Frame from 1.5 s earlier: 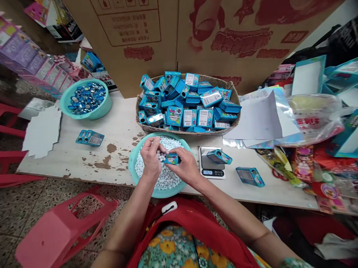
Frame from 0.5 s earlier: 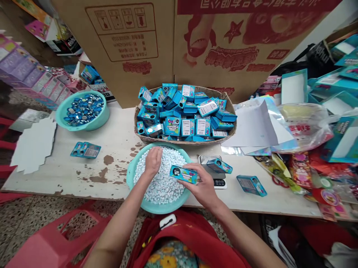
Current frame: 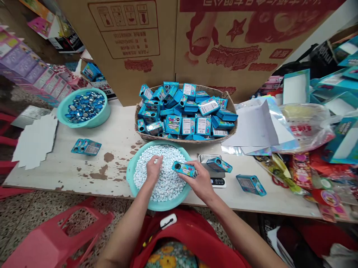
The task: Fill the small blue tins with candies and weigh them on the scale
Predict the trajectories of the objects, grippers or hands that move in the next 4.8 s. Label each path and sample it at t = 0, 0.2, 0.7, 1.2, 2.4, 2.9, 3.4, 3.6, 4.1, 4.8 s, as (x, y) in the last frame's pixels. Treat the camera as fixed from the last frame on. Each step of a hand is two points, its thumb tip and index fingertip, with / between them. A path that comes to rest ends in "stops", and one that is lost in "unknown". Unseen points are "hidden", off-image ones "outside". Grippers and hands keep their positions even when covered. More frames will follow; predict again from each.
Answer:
small blue tin: (219, 165) (219, 165) (219, 165) (219, 165) (219, 165) (219, 165) (219, 165) (219, 165) (219, 165) (223, 159)
small blue tin: (183, 169) (176, 171) (168, 173) (168, 173) (227, 188) (269, 200) (277, 204) (270, 206) (256, 210) (260, 187)
left hand: (163, 157)/(162, 162) (154, 154)/(155, 161) (149, 152)/(153, 159) (153, 152)/(160, 163) (197, 163)/(194, 164) (227, 161)/(230, 160) (188, 164)/(184, 161) (174, 167)/(172, 164) (168, 161)/(165, 164) (225, 163)/(226, 156)
right hand: (180, 173)/(185, 165) (172, 175)/(176, 167) (164, 177)/(167, 168) (166, 178)/(167, 169) (225, 193)/(227, 183) (269, 202)/(270, 196) (276, 205)/(277, 199) (269, 208)/(271, 201) (252, 210)/(258, 204) (260, 190)/(265, 183)

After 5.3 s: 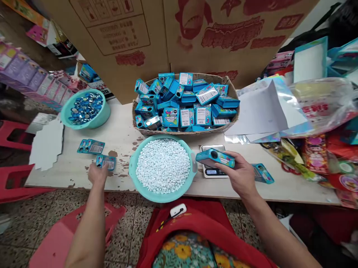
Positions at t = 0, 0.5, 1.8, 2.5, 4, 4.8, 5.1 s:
small blue tin: (216, 159) (176, 192) (175, 167) (220, 153) (220, 153) (222, 153) (211, 148)
small blue tin: (262, 173) (262, 173) (262, 173) (262, 173) (177, 166) (248, 198) (239, 186)
left hand: (108, 162)/(98, 163) (176, 162)/(172, 155) (159, 147)/(161, 152) (172, 153)/(167, 152) (163, 146)/(162, 150) (217, 153)/(226, 144) (210, 152)/(210, 144)
right hand: (215, 162)/(221, 153) (171, 204)/(174, 188) (173, 174)/(176, 164) (229, 158)/(242, 151) (175, 173)/(181, 163) (249, 203)/(256, 194) (241, 188)/(247, 181)

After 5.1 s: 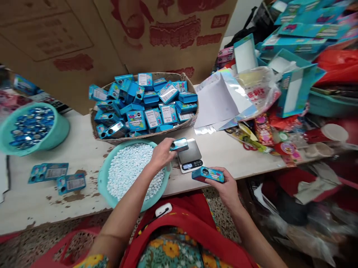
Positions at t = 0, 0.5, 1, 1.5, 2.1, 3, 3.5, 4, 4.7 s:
small blue tin: (178, 145) (88, 167) stops
small blue tin: (208, 175) (190, 149) stops
small blue tin: (188, 98) (188, 98) (188, 98) (185, 97) (200, 91) (149, 171) (145, 169) stops
left hand: (175, 150)/(174, 142) (89, 168)/(76, 170) (127, 160)/(122, 153) (147, 160)/(139, 156) (139, 158)/(138, 158) (108, 161)/(113, 162) (99, 159)/(105, 159) (106, 155)/(110, 156) (111, 155)/(117, 156)
right hand: (205, 178)/(211, 170) (184, 151)/(191, 146) (205, 153)/(209, 149) (184, 102)/(187, 89) (201, 96)/(205, 91) (141, 181)/(144, 167) (137, 178)/(138, 166) (142, 175)/(139, 168) (145, 175)/(142, 168)

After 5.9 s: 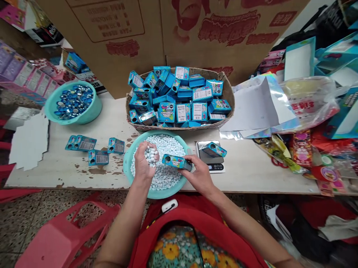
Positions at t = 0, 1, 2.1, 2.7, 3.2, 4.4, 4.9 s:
small blue tin: (176, 162) (171, 162) (181, 163) (264, 169) (276, 172) (279, 176) (269, 172)
left hand: (149, 143)/(152, 148) (153, 138)/(154, 147) (157, 134)/(154, 141) (215, 146)/(217, 146) (219, 141)/(223, 142) (214, 143)/(215, 142) (199, 143)/(198, 142)
right hand: (180, 168)/(181, 160) (174, 167)/(173, 160) (182, 172)/(185, 161) (258, 177)/(266, 174) (268, 179)/(275, 177) (271, 183)/(278, 180) (263, 179)/(270, 176)

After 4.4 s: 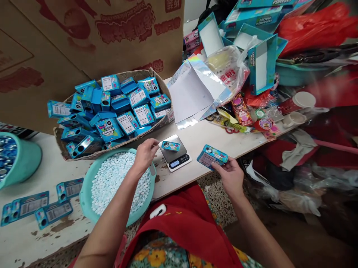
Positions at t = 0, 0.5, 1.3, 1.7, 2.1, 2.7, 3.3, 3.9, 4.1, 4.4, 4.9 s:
small blue tin: (171, 146) (171, 146) (173, 146) (52, 215) (75, 209) (75, 214) stops
small blue tin: (213, 157) (204, 157) (203, 157) (176, 160) (143, 176) (123, 187) (114, 195) (168, 150) stops
small blue tin: (87, 145) (87, 145) (87, 145) (87, 145) (87, 145) (87, 145) (87, 145) (87, 148) (78, 144) (144, 191) (144, 202)
left hand: (157, 147)/(159, 146) (143, 155)/(144, 153) (171, 152)/(170, 144) (60, 210)/(34, 218) (71, 208)/(57, 211) (96, 182)/(103, 187) (60, 190)/(79, 196) (86, 150)/(76, 146) (78, 152)/(66, 147) (127, 187)/(126, 177) (116, 178)/(112, 178)
right hand: (213, 163)/(220, 157) (206, 163)/(213, 156) (205, 162)/(213, 155) (179, 166)/(187, 157) (147, 183)/(152, 170) (133, 190)/(134, 180) (124, 195)/(120, 188) (171, 154)/(176, 146) (171, 155)/(178, 142) (138, 199)/(140, 174) (133, 207)/(137, 190)

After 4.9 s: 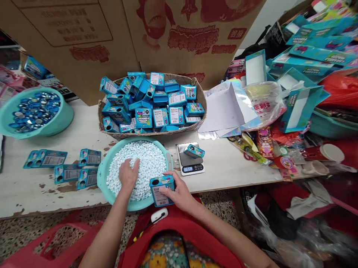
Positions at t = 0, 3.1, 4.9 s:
small blue tin: (162, 191) hidden (129, 180)

